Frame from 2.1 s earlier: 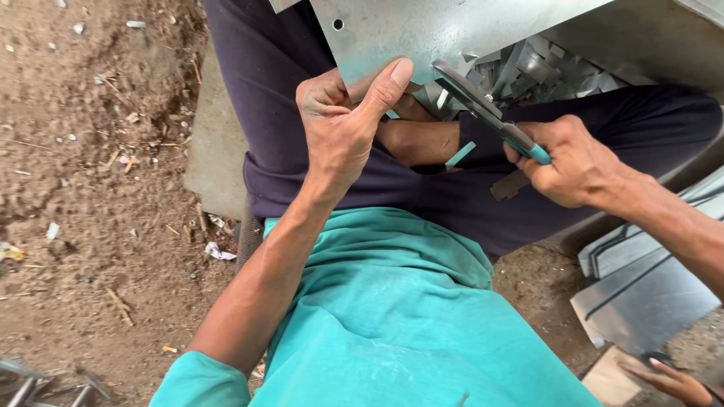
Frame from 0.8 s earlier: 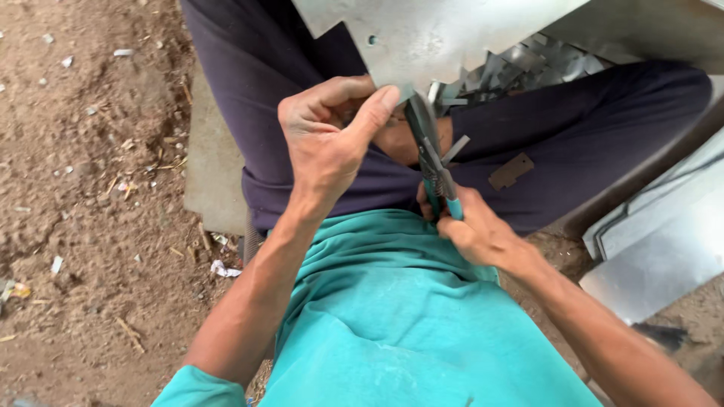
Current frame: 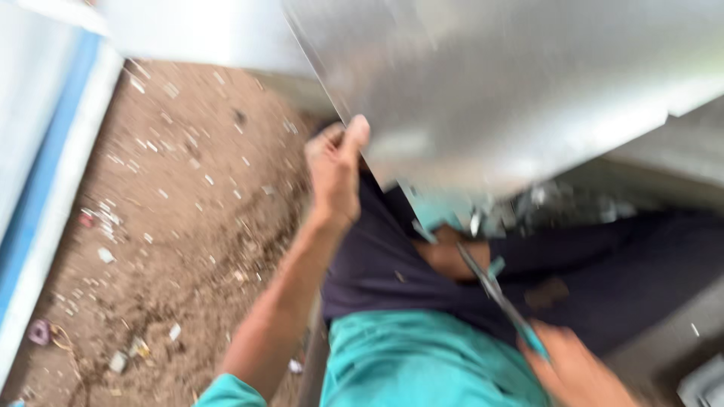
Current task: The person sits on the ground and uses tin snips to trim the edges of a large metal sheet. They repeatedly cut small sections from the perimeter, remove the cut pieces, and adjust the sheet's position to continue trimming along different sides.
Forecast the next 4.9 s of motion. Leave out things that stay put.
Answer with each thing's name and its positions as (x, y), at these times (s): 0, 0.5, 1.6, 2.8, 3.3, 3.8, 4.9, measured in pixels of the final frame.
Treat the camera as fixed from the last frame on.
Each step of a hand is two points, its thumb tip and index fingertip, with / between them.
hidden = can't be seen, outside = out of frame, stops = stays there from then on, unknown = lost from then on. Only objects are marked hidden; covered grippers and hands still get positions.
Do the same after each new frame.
tin snips with teal handles: (500, 298) (486, 358) hidden hidden (465, 369) stops
large notched metal sheet: (498, 79) (611, 92) outside hidden hidden hidden hidden
large scratched metal sheet: (198, 28) (198, 28) (198, 28) outside (514, 8) (498, 77) (451, 128)
left hand: (364, 115)/(365, 137) (459, 184)/(469, 196) outside (557, 21)/outside (558, 15)/outside (522, 135)/(530, 78) (444, 240)/(456, 219)
right hand: (522, 341)/(524, 320) (556, 343)/(537, 321) outside (646, 38)/(687, 1) (631, 41)/(678, 4) (559, 222)/(561, 214) (546, 302)/(551, 290)

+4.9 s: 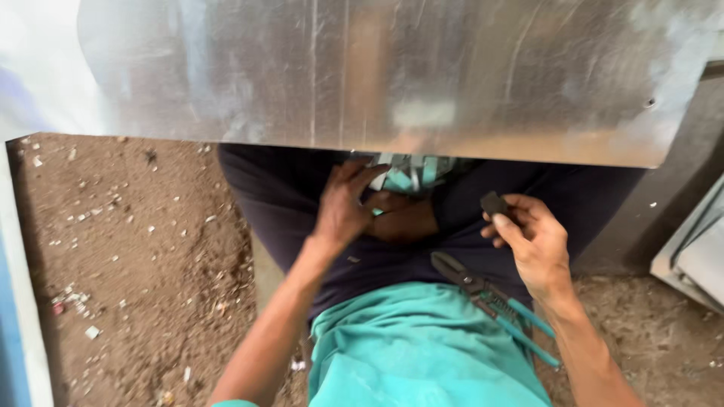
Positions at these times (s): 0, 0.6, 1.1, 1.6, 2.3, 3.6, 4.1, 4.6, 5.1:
tin snips with teal handles: (489, 302) (489, 302) (489, 302) (489, 302) (489, 302) (504, 256) (556, 241) (439, 201) (473, 184)
large scratched metal sheet: (356, 70) (356, 70) (356, 70) (356, 70) (356, 70) (398, 86) (387, 101) (406, 96) (403, 117)
small dark metal marking gauge: (493, 206) (510, 209) (688, 163) (664, 155) (696, 145) (518, 167) stops
left hand: (381, 199)/(380, 173) (434, 213)/(445, 196) (542, 128)/(625, 105) (562, 121)/(628, 86) (563, 120)/(638, 93) (537, 114)/(524, 123) (362, 188)/(354, 174) (377, 204)/(392, 199) (346, 180)/(352, 169)
right hand: (495, 214)/(496, 198) (512, 214)/(512, 200) (678, 163)/(692, 154) (653, 123)/(646, 130) (694, 147)/(707, 138) (534, 306)/(551, 273) (566, 277)/(554, 273) (515, 247)/(484, 225) (542, 225)/(524, 220)

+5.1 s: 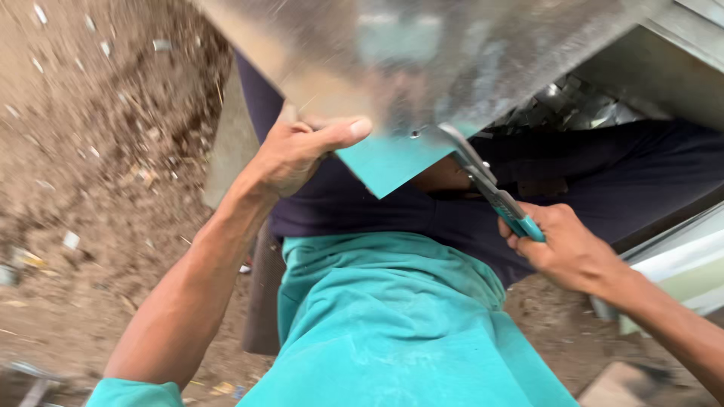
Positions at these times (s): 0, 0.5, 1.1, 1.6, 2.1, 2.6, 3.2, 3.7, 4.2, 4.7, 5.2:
tin snips with teal handles: (492, 190) (498, 207) (503, 200) (508, 195) (502, 198) (605, 202) (551, 198) (529, 217) (471, 170) (457, 144) (465, 149)
large scratched metal sheet: (413, 62) (541, 13) outside outside outside outside (636, 22) outside outside outside outside
left hand: (360, 129)/(369, 115) (527, 125)/(535, 114) (535, 122)/(546, 111) (510, 139)/(513, 133) (506, 150)/(515, 145) (479, 129)/(474, 139) (601, 150)/(601, 136) (565, 122)/(552, 116) (406, 118)/(401, 83) (394, 113)/(390, 74) (371, 121)/(394, 89)
right hand: (520, 248)/(503, 234) (456, 263)/(447, 225) (460, 248)/(454, 225) (460, 229)/(455, 220) (467, 218)/(461, 202) (548, 257)/(540, 231) (492, 232)/(488, 205) (487, 268)/(480, 250) (507, 230)/(475, 188) (493, 196)/(492, 192) (510, 203)/(503, 198)

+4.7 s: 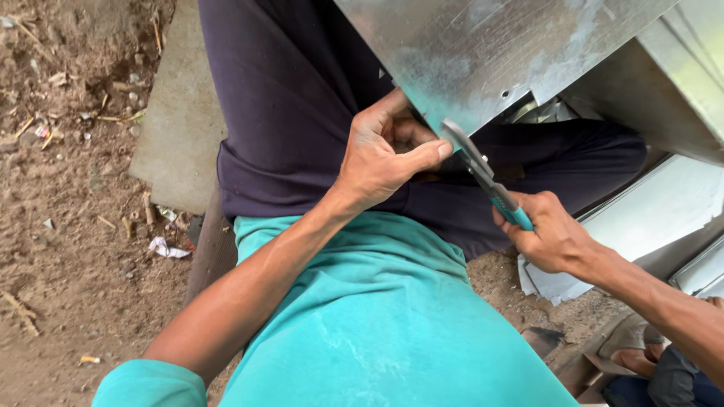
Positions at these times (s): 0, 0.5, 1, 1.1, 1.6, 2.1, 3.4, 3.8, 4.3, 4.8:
tin snips with teal handles: (486, 177) (491, 183) (536, 233) (519, 216) (528, 192) (515, 200) (550, 210) (548, 209) (527, 185) (516, 226)
large scratched metal sheet: (492, 47) (509, 48) (460, 1) outside (515, 9) outside (499, 2) (503, 3) (506, 1) outside
left hand: (446, 147)/(446, 106) (421, 151)/(444, 120) (495, 122)/(500, 93) (529, 127)/(528, 115) (594, 133)/(594, 122) (562, 118)/(563, 111) (570, 127)/(555, 117) (577, 131)/(566, 119) (586, 135)/(579, 124) (585, 152)/(568, 153)
right hand: (509, 230)/(507, 225) (525, 239)/(517, 232) (502, 297)/(490, 264) (477, 278)/(467, 241) (486, 244)/(477, 229) (495, 261)/(487, 237) (532, 267)/(522, 252) (542, 268)/(532, 258) (466, 231)/(464, 205) (491, 276)/(493, 271)

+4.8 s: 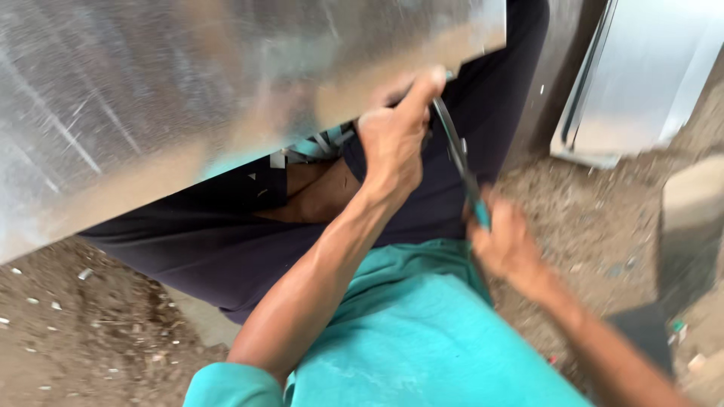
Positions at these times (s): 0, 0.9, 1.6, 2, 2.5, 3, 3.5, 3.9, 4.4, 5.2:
tin snips with teal handles: (462, 164) (467, 178) (480, 172) (442, 196) (436, 136) (405, 160) (412, 142) (427, 184) (390, 161) (260, 174)
large scratched metal sheet: (215, 90) (186, 76) (202, 73) (217, 107) (222, 116) (187, 132) (178, 132) (189, 143) (98, 173) (86, 245)
left hand: (432, 82)/(428, 86) (456, 69)/(452, 81) (366, 164)/(323, 107) (285, 141)/(294, 132) (309, 130)/(337, 122) (338, 105)/(335, 87) (339, 106)/(339, 91) (369, 139)/(358, 114) outside (110, 261)/(122, 222)
right hand: (477, 221)/(478, 215) (471, 236)/(464, 231) (475, 233)/(469, 230) (467, 245)/(450, 231) (484, 186)/(465, 175) (404, 241)/(383, 213) (415, 203)/(420, 197) (428, 259)/(417, 250) (397, 260)/(383, 240) (309, 203)/(286, 199)

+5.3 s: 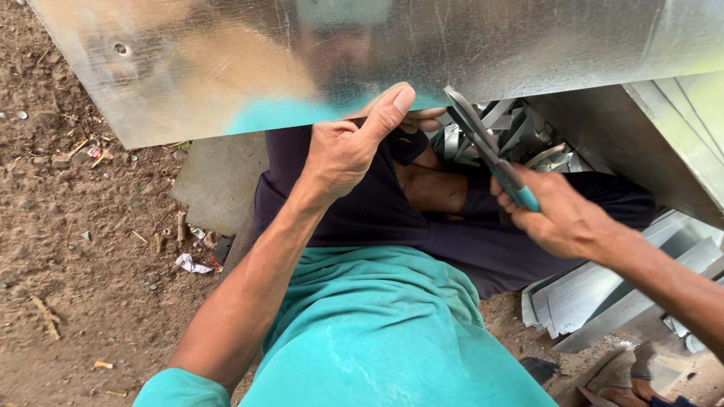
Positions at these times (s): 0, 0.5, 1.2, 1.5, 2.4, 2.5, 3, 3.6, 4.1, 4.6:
tin snips with teal handles: (491, 155) (502, 193) (532, 205) (484, 306) (475, 281) stops
large scratched metal sheet: (351, 59) (364, 48) (355, 44) (352, 42) outside outside (515, 49) (488, 33) (507, 25) (501, 30)
small dark metal marking gauge: (529, 231) (529, 231) (529, 231) (529, 231) (529, 231) (526, 227) (513, 210) (523, 209) (587, 177) hidden
left hand: (399, 107)/(411, 88) (506, 126)/(504, 109) (542, 100)/(540, 94) (525, 103)/(512, 98) (423, 149)/(420, 117) (270, 47)/outside (483, 139)/(469, 151) (491, 239)/(498, 212) (541, 155)/(528, 159) (557, 147)/(550, 149)
right hand: (519, 212)/(501, 196) (466, 268)/(456, 237) (548, 260)/(558, 252) (487, 352)/(506, 347) (503, 146)/(508, 123) (538, 179)/(539, 165) (558, 226)/(561, 220) (551, 219)/(579, 215) (657, 199)/(675, 181) (630, 203)/(634, 194)

